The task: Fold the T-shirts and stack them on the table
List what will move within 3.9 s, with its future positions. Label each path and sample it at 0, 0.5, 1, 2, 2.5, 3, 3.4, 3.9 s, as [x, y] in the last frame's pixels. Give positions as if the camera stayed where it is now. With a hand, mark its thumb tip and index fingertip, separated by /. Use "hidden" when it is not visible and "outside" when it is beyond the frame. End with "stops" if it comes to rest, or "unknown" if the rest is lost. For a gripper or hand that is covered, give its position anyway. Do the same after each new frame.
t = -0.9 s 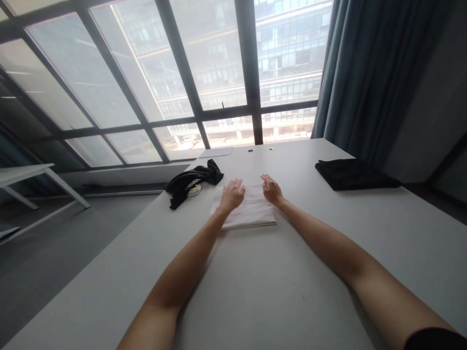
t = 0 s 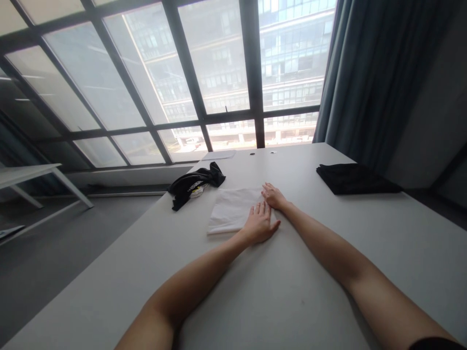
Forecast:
folded white T-shirt: [237, 210] [237, 210] [237, 210] [237, 210] [241, 204] [252, 205] [267, 218] [254, 220]
folded plain black T-shirt: [355, 179] [355, 179] [356, 177] [352, 188] stops
left hand: [280, 222]/[270, 205] [278, 220]/[270, 205] [278, 219]/[270, 205] [286, 229]/[281, 210] [277, 226]/[277, 223] [270, 242]/[270, 244] [228, 244]/[236, 247] [211, 227]/[206, 216]
right hand: [262, 192]/[261, 186] [316, 189]/[319, 182] [334, 186]/[334, 183] [300, 186]/[300, 186] [262, 189]/[261, 189] unknown

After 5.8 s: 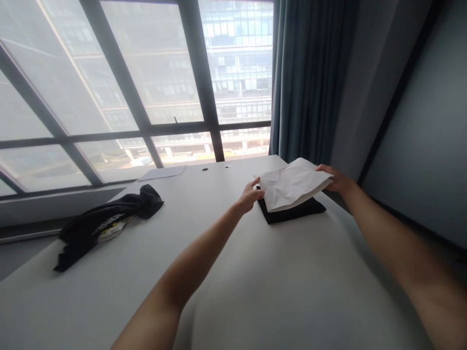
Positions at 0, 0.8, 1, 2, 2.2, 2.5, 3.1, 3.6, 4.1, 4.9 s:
folded white T-shirt: [293, 184] [290, 197] [290, 197] [287, 197] [287, 197] [287, 197] [288, 194] [289, 186] [289, 183] [289, 188]
folded plain black T-shirt: [292, 211] [292, 211] [292, 211] [292, 211] [292, 211] [292, 211] [291, 215] [291, 203] [290, 199] [294, 202]
left hand: [265, 194]/[261, 178] [264, 206]/[261, 191] unknown

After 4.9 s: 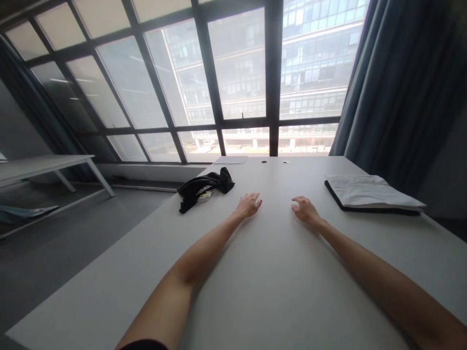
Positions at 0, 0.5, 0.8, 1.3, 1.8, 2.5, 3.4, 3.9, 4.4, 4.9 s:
black Nike T-shirt: [209, 182] [209, 182] [209, 182] [209, 182] [209, 182] [208, 184] [221, 195] [232, 197] [265, 205] [265, 204]
left hand: [262, 201]/[260, 194] [256, 210]/[254, 203] [255, 209]/[254, 203] [243, 202]/[244, 198] [196, 195]/[196, 188] [194, 199]/[193, 193] [225, 193]/[227, 191] [242, 211]/[242, 203] [264, 224]/[270, 221] [260, 220]/[265, 210]
right hand: [293, 205]/[292, 200] [275, 211]/[279, 205] [276, 210]/[279, 205] [277, 211]/[279, 206] [278, 212]/[280, 207] [279, 212]/[281, 206] [278, 212]/[280, 206] [279, 211]/[280, 206] [293, 201]/[291, 199] [297, 199]/[297, 190]

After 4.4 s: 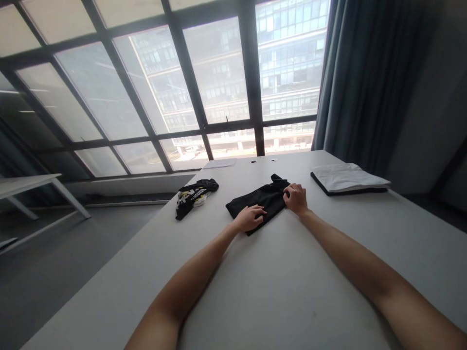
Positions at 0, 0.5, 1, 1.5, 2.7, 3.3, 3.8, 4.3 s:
black Nike T-shirt: [260, 201] [261, 200] [262, 201] [263, 204] [277, 211] [269, 210] [278, 216] [280, 224]
left hand: [263, 217]/[267, 214] [257, 214]/[261, 205] [251, 213]/[255, 208] [232, 202]/[230, 196] [263, 212]/[266, 210] [254, 210]/[255, 202] [263, 216]/[262, 208] [236, 240]/[240, 233]
right hand: [285, 193]/[284, 192] [288, 190]/[288, 183] [297, 189]/[297, 186] [293, 190]/[293, 188] [279, 207]/[286, 205] [280, 207]/[281, 208] [288, 198]/[285, 197] [312, 212]/[307, 211]

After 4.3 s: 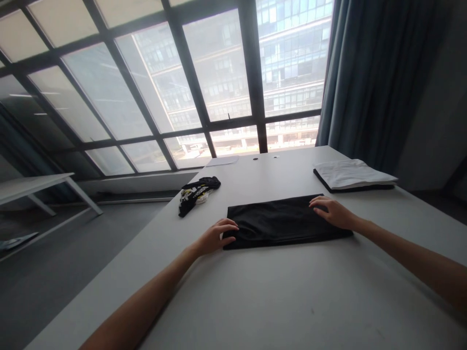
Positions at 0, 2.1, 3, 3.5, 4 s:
black Nike T-shirt: [279, 222] [282, 249] [279, 242] [276, 216] [274, 211]
left hand: [235, 237]/[240, 231] [220, 207]/[213, 214] [249, 212]/[246, 204] [249, 197]/[247, 192] [251, 214]/[249, 203]

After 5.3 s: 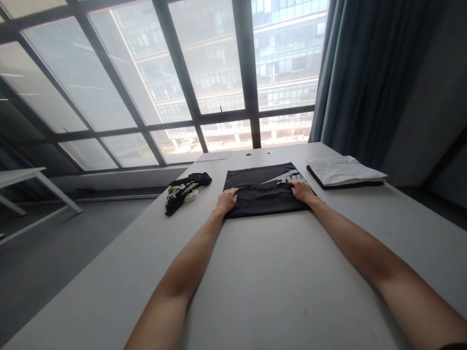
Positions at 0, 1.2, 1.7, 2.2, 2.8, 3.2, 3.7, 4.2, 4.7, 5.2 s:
black Nike T-shirt: [264, 192] [268, 200] [272, 214] [272, 220] [269, 218] [268, 219] [267, 220] [274, 218] [273, 221] [272, 225]
left hand: [236, 195]/[239, 189] [231, 234]/[236, 233] [228, 259]/[235, 263] [240, 232]/[244, 231] [250, 231]/[251, 219] [249, 229]/[251, 218] [249, 229]/[250, 217] [237, 228]/[246, 225] [196, 227]/[201, 226] [223, 231]/[226, 216]
right hand: [292, 187]/[288, 183] [321, 227]/[320, 233] [332, 253]/[332, 262] [311, 227]/[307, 228] [303, 218]/[289, 211] [343, 213]/[336, 215] [352, 207]/[340, 201] [322, 218]/[320, 206] [324, 219]/[321, 209] [325, 220]/[322, 206]

